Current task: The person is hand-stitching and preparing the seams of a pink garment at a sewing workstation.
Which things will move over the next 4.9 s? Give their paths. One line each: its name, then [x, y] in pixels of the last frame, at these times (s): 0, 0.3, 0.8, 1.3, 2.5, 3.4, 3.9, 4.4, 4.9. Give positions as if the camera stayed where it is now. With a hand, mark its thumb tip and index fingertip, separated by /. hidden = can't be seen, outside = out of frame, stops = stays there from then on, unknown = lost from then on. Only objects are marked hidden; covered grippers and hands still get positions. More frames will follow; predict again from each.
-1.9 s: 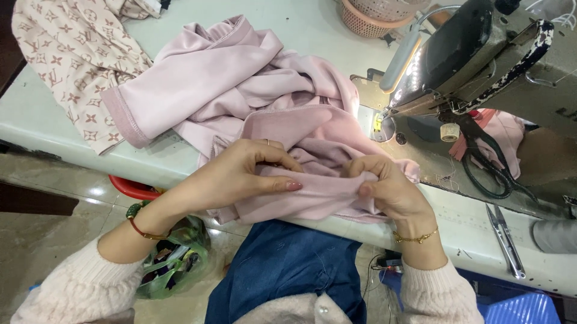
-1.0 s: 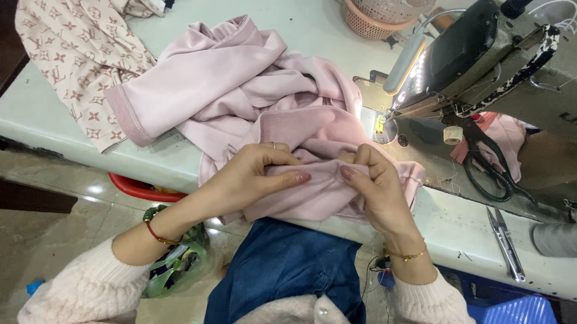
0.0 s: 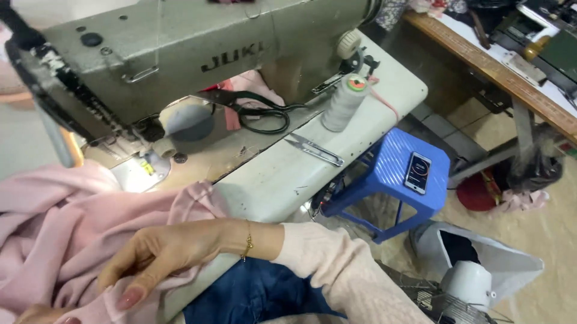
pink garment: [81, 229] outside outside outside outside outside outside outside outside
left hand: [64, 307]/[69, 306] outside outside/[32, 303] [49, 323]/[66, 296] [50, 323]/[76, 305] outside/[62, 322] [54, 319]/[79, 313] [68, 322]/[75, 311] outside
right hand: [135, 295]/[104, 294] [109, 278]/[89, 276] [127, 238]/[133, 233] [137, 237]/[148, 230] [125, 248]/[140, 236] [128, 243]/[143, 234] [114, 256]/[128, 242] [111, 267]/[125, 255] [138, 228]/[146, 218]

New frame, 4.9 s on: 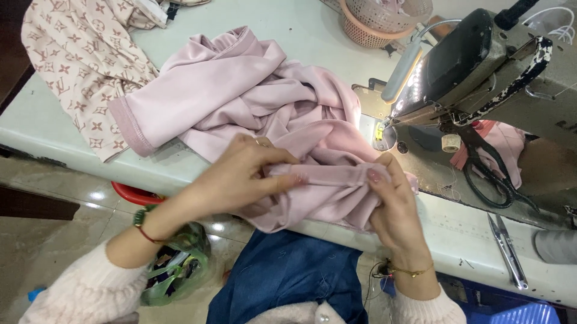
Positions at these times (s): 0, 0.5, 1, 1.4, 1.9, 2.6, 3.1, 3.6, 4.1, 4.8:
left hand: [295, 167]/[295, 180] [305, 167]/[309, 169] [321, 189]/[316, 189] [315, 191]/[300, 186] [297, 184]/[315, 173] [289, 174]/[300, 182] [304, 184]/[295, 159] [279, 180]/[285, 159] [288, 180]/[299, 161] [282, 181]/[302, 160]
right hand: [370, 170]/[373, 168] [378, 159]/[377, 145] [347, 165]/[330, 168] [319, 181]/[322, 166] [318, 184]/[316, 176] [306, 199]/[304, 186] [333, 182]/[319, 163] [339, 199]/[332, 192] [359, 223]/[340, 216] [372, 201]/[362, 192]

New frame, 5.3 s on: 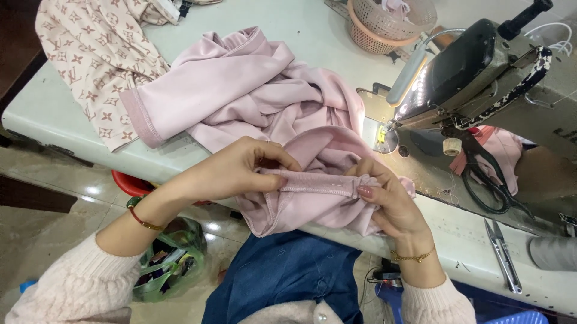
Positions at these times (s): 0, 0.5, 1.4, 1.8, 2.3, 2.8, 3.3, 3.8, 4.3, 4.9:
left hand: [282, 188]/[300, 180] [300, 204]/[320, 195] [293, 195]/[307, 188] [303, 199]/[315, 191] [307, 196]/[319, 178] [311, 196]/[314, 191] [318, 193]/[320, 187] [325, 198]/[328, 190] [332, 194]/[334, 189] [330, 184]/[331, 184]
right hand: [358, 190]/[361, 185] [329, 190]/[340, 184] [351, 186]/[357, 185] [328, 192]/[345, 189] [354, 187]/[360, 189] [351, 185]/[360, 186] [346, 188]/[359, 191] [350, 183]/[354, 185] [342, 184]/[342, 176] [343, 194]/[344, 187]

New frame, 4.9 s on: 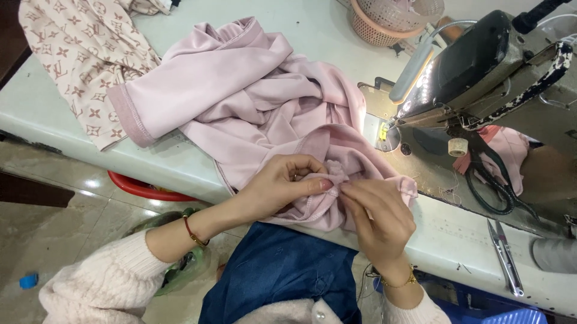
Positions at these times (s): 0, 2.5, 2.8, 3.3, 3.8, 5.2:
pink garment: [266, 121] [275, 128] [270, 126] [274, 137] [277, 114] [262, 104]
left hand: [331, 184]/[332, 184] [280, 193]/[278, 193] [256, 203]/[264, 199] [189, 117]/[186, 117] [315, 193]/[322, 191] [75, 71]/[80, 63]
right hand: [344, 195]/[345, 188] [564, 303]/[568, 295] [373, 209]/[358, 184] [444, 221]/[451, 226] [385, 216]/[382, 177] [526, 186]/[514, 182]

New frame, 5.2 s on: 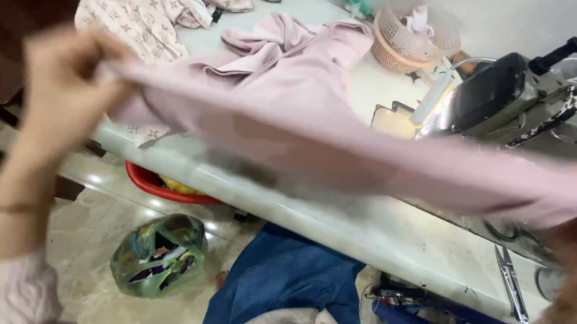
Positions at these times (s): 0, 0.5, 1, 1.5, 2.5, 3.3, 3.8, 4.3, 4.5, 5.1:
pink garment: [293, 112] [288, 127] [287, 120] [296, 121] stops
left hand: [132, 68]/[138, 62] [191, 118]/[201, 111] [386, 195]/[389, 176] [383, 193]/[383, 188] [384, 201]/[386, 201] [373, 198]/[374, 195] [368, 198]/[369, 194] [370, 204]/[372, 197] [372, 204]/[374, 198] [358, 207]/[362, 202]
right hand: [533, 210]/[522, 205] [409, 197]/[403, 197] [406, 205]/[404, 195] [440, 207]/[428, 199] [406, 204]/[404, 209] [392, 206]/[406, 210] [393, 207]/[406, 212] [391, 208]/[404, 212] [387, 210]/[398, 212] [396, 217]/[383, 210]

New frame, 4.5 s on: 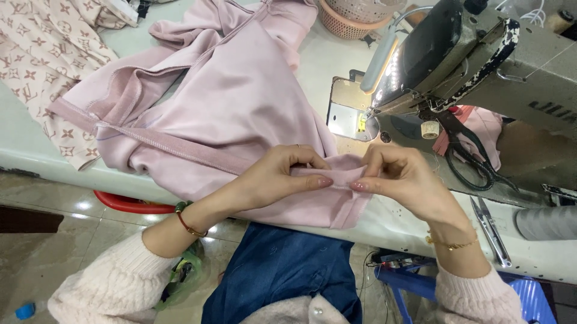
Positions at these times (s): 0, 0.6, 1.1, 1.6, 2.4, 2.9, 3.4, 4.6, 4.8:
left hand: [330, 184]/[333, 177] [315, 191]/[321, 184] [298, 174]/[303, 167] [283, 170]/[299, 172] [305, 182]/[309, 170] [257, 171]/[274, 154] [268, 175]/[272, 175] [277, 178]/[303, 176] [273, 179]/[298, 178]
right hand: [349, 186]/[361, 186] [361, 191]/[349, 187] [354, 179]/[360, 177] [347, 172]/[363, 175] [337, 166]/[351, 166] [346, 148]/[358, 153] [346, 146]/[356, 151] [334, 157]/[343, 161] [338, 154]/[347, 159]

